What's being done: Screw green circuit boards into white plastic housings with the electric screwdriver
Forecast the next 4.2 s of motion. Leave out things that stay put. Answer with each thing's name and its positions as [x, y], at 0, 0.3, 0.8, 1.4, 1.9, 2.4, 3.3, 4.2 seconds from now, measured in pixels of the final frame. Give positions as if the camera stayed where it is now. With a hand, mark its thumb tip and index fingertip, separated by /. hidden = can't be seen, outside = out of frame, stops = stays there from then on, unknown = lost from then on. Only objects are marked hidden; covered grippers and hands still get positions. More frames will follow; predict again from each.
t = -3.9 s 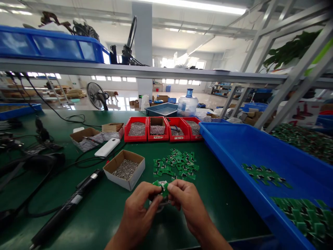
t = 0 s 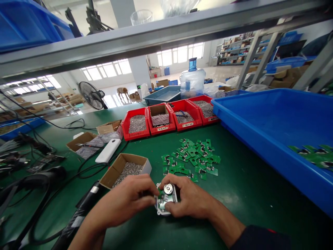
left hand: [150, 192]/[153, 195] [136, 174]/[138, 174] [145, 177]/[144, 181] [159, 200]/[158, 209] [157, 204]/[164, 212] [136, 172]/[138, 173] [136, 164]/[136, 166] [160, 193]/[160, 197]

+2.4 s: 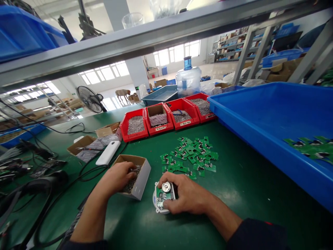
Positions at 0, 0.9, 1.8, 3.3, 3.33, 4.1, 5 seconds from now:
left hand: [136, 172]/[137, 173] [135, 164]/[135, 166] [158, 191]/[158, 195] [162, 199]/[164, 200] [163, 199]/[164, 198] [136, 177]/[136, 180] [136, 165]/[133, 167]

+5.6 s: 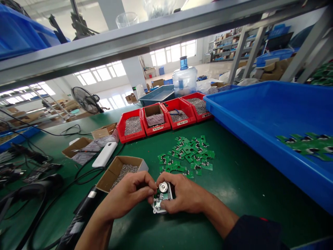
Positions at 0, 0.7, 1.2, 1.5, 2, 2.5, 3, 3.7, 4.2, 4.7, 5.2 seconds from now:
black electric screwdriver: [81, 219] [81, 219] [81, 219] [81, 219] [81, 219] [66, 229] [62, 218] [85, 173] [91, 175] [75, 185] [98, 180]
left hand: [154, 191]/[155, 194] [159, 193]/[158, 201] [158, 194]/[159, 199] [158, 195]/[160, 199] [138, 191]/[146, 182] [84, 211]/[80, 198] [76, 202]/[68, 197] [104, 185]/[118, 151] [109, 186]/[118, 153] [105, 199]/[114, 157] [135, 193]/[131, 158]

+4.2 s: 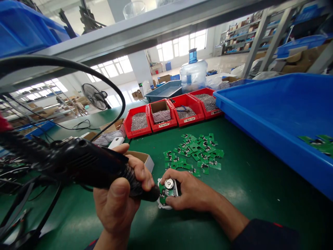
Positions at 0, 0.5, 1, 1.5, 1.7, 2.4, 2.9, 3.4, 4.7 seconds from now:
black electric screwdriver: [99, 169] [82, 178] [105, 174] [119, 169] [108, 168] [114, 164] [100, 167] [120, 162] [121, 160]
left hand: [117, 180]/[125, 147] [113, 193]/[121, 152] [142, 189]/[138, 154] [153, 186]/[149, 159] [136, 180]/[137, 152] [147, 180]/[144, 157] [134, 174]/[135, 150] [156, 176]/[150, 154] [154, 170]/[148, 149]

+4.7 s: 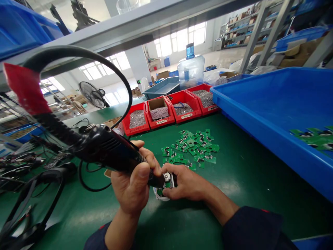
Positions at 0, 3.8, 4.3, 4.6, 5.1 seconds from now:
black electric screwdriver: [114, 153] hidden hidden hidden [88, 211]
white plastic housing with metal wheel: hidden hidden hidden outside [181, 224]
right hand: [166, 194]/[161, 181] outside unknown

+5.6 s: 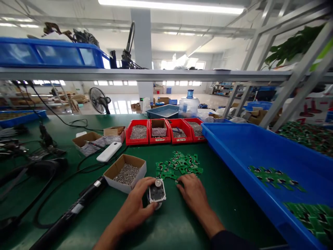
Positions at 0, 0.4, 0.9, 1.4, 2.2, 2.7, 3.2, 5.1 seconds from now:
green circuit board: [178, 183] [177, 184] [159, 199] [153, 191] [155, 190] [154, 188] [158, 189] [156, 191]
left hand: [153, 201]/[159, 182] [150, 197]/[153, 183] [153, 210]/[159, 201] [148, 191]/[149, 195] [152, 192]/[152, 194] [151, 186]/[151, 192] [151, 190]/[152, 194] [141, 168]/[136, 170]
right hand: [180, 183]/[178, 181] [180, 188]/[178, 185] [161, 208]/[163, 198] [157, 205]/[158, 178] [158, 198]/[154, 185] [154, 207]/[153, 182] [159, 196]/[154, 186] [156, 201]/[154, 186]

